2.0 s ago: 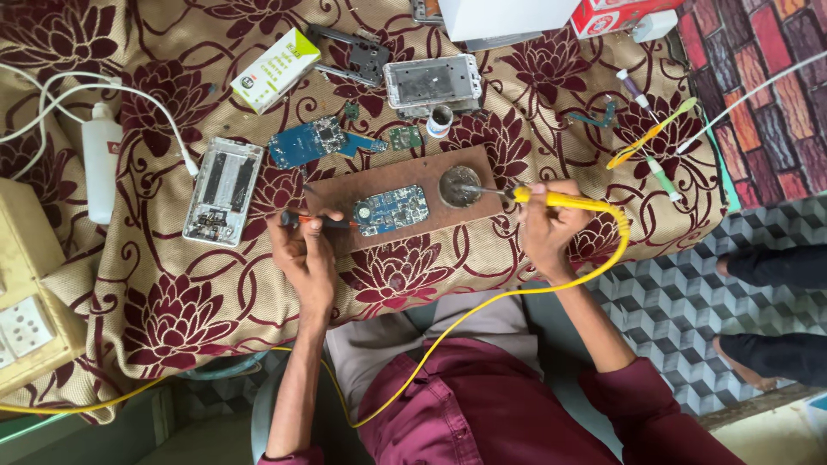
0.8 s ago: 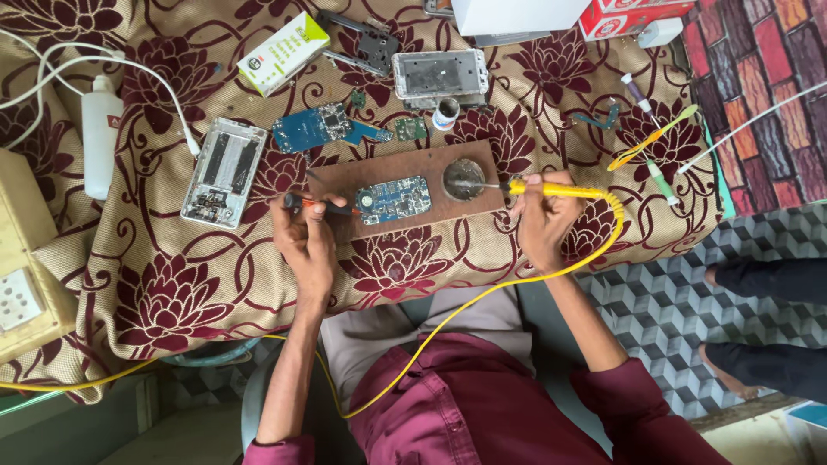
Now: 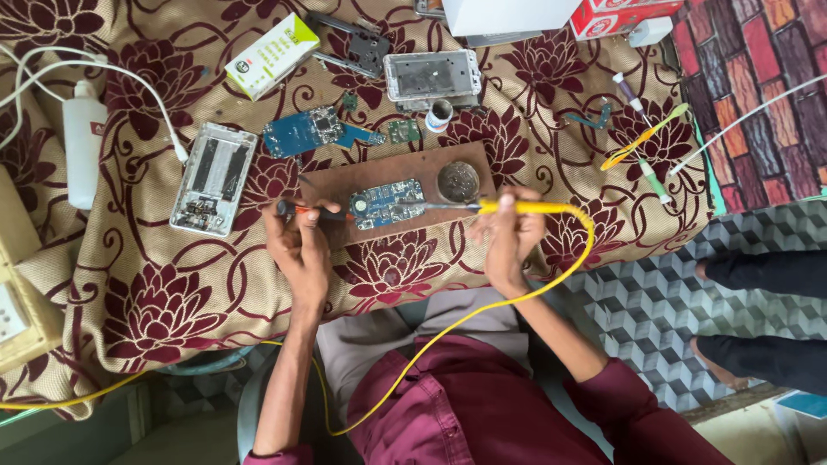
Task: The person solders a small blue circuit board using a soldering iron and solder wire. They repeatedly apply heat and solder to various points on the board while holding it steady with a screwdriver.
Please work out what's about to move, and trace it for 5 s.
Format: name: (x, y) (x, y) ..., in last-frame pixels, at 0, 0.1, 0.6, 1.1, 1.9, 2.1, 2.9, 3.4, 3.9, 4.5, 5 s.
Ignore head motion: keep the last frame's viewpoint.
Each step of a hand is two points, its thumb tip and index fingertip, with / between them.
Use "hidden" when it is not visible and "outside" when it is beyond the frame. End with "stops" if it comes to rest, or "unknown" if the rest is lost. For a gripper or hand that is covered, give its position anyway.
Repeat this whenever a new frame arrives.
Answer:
yellow soldering iron: (498, 207) (486, 209) (454, 215) (446, 214) (441, 214) (445, 213) (441, 205) (407, 171) (404, 169) (406, 178) (401, 169)
right hand: (507, 199)/(501, 196) (494, 206)/(494, 200) (455, 221)/(462, 205) (445, 223)/(452, 207) (441, 222)/(448, 207) (447, 218)/(453, 206) (434, 205)/(441, 193) (380, 165)/(397, 173) (376, 166)/(402, 176) (378, 167)/(405, 181) (373, 171)/(389, 167)

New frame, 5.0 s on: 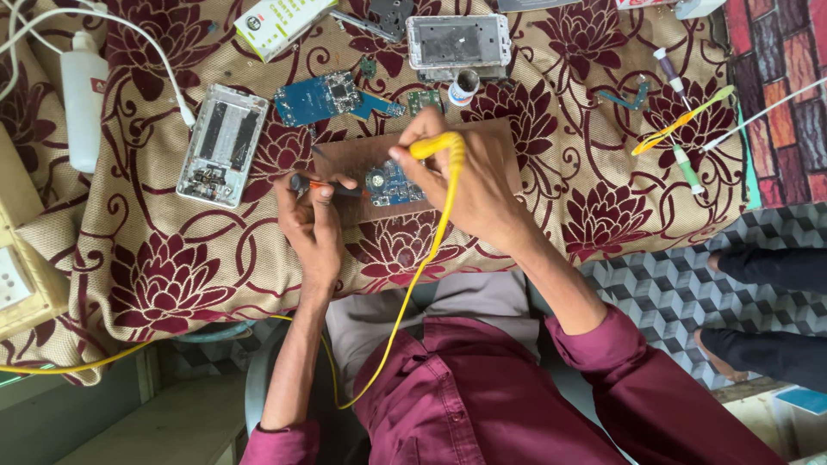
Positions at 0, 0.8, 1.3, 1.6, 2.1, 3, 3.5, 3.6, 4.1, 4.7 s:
yellow soldering iron: (425, 149) (474, 188) (469, 195) (470, 196) (462, 184) (450, 143) (446, 163) (444, 154) (461, 161) (479, 174)
right hand: (396, 150)/(412, 145) (472, 184)/(483, 183) (469, 190)/(478, 190) (472, 191)/(481, 194) (458, 174)/(471, 183) (437, 129)/(455, 141) (420, 142)/(445, 168) (422, 136)/(449, 162) (450, 141)/(464, 163) (482, 156)/(486, 181)

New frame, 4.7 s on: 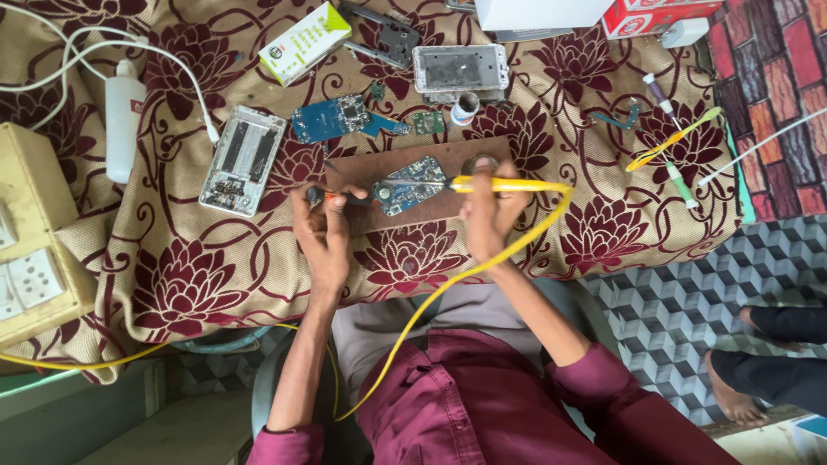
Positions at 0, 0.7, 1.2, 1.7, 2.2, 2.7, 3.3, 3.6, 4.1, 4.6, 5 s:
yellow soldering iron: (477, 185) (508, 218) (510, 216) (508, 216) (510, 219) (506, 218) (506, 215) (501, 205) (489, 204) (492, 208) (496, 213)
right hand: (479, 167)/(483, 191) (517, 222)/(515, 210) (518, 220)/(518, 210) (518, 215)/(513, 212) (518, 215)/(515, 213) (515, 214)/(511, 215) (515, 202)/(512, 209) (507, 193)/(510, 204) (494, 183)/(507, 210) (500, 190)/(508, 217) (502, 198)/(512, 217)

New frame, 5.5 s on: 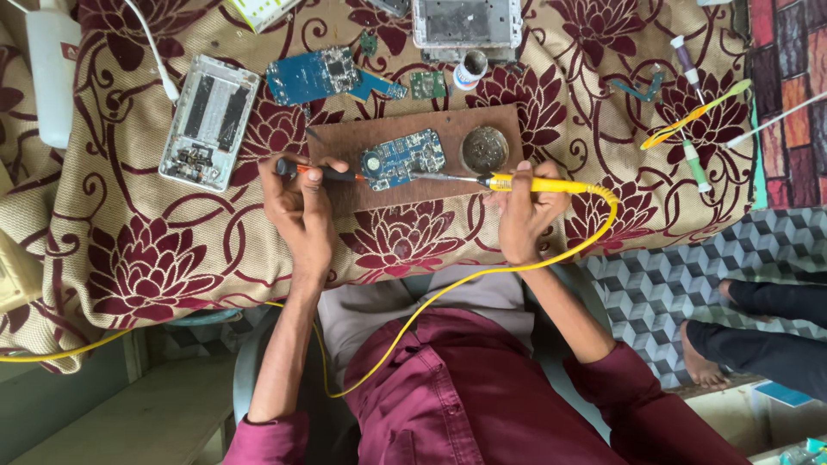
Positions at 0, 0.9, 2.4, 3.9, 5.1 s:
yellow soldering iron: (509, 183) (577, 187) (580, 177) (572, 161) (500, 192)
black and orange screwdriver: (318, 172) (347, 143) (327, 153) (314, 159) (313, 175)
small blue circuit board with a round white spot: (402, 159) (404, 161) (400, 170) (400, 172) (401, 184)
left hand: (313, 168)/(302, 168) (341, 141)/(338, 141) (318, 145)/(315, 147) (304, 153)/(299, 151) (305, 175)/(295, 166)
right hand: (521, 164)/(520, 187) (601, 179)/(595, 185) (597, 171)/(591, 180) (594, 140)/(589, 162) (508, 196)/(513, 188)

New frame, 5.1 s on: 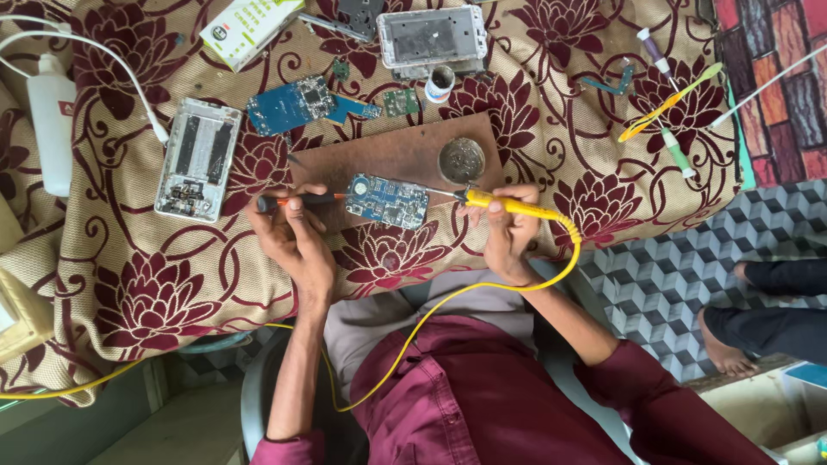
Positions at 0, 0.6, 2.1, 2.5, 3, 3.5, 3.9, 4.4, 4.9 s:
small blue circuit board with a round white spot: (386, 201) (390, 195) (390, 194) (391, 186) stops
right hand: (492, 204)/(498, 195) (494, 209)/(503, 204) (488, 200)/(495, 195) (488, 201)/(495, 194) (484, 202)/(490, 196) (482, 207)/(492, 197) (480, 205)/(490, 196) (475, 206)/(486, 196) (473, 204)/(484, 195)

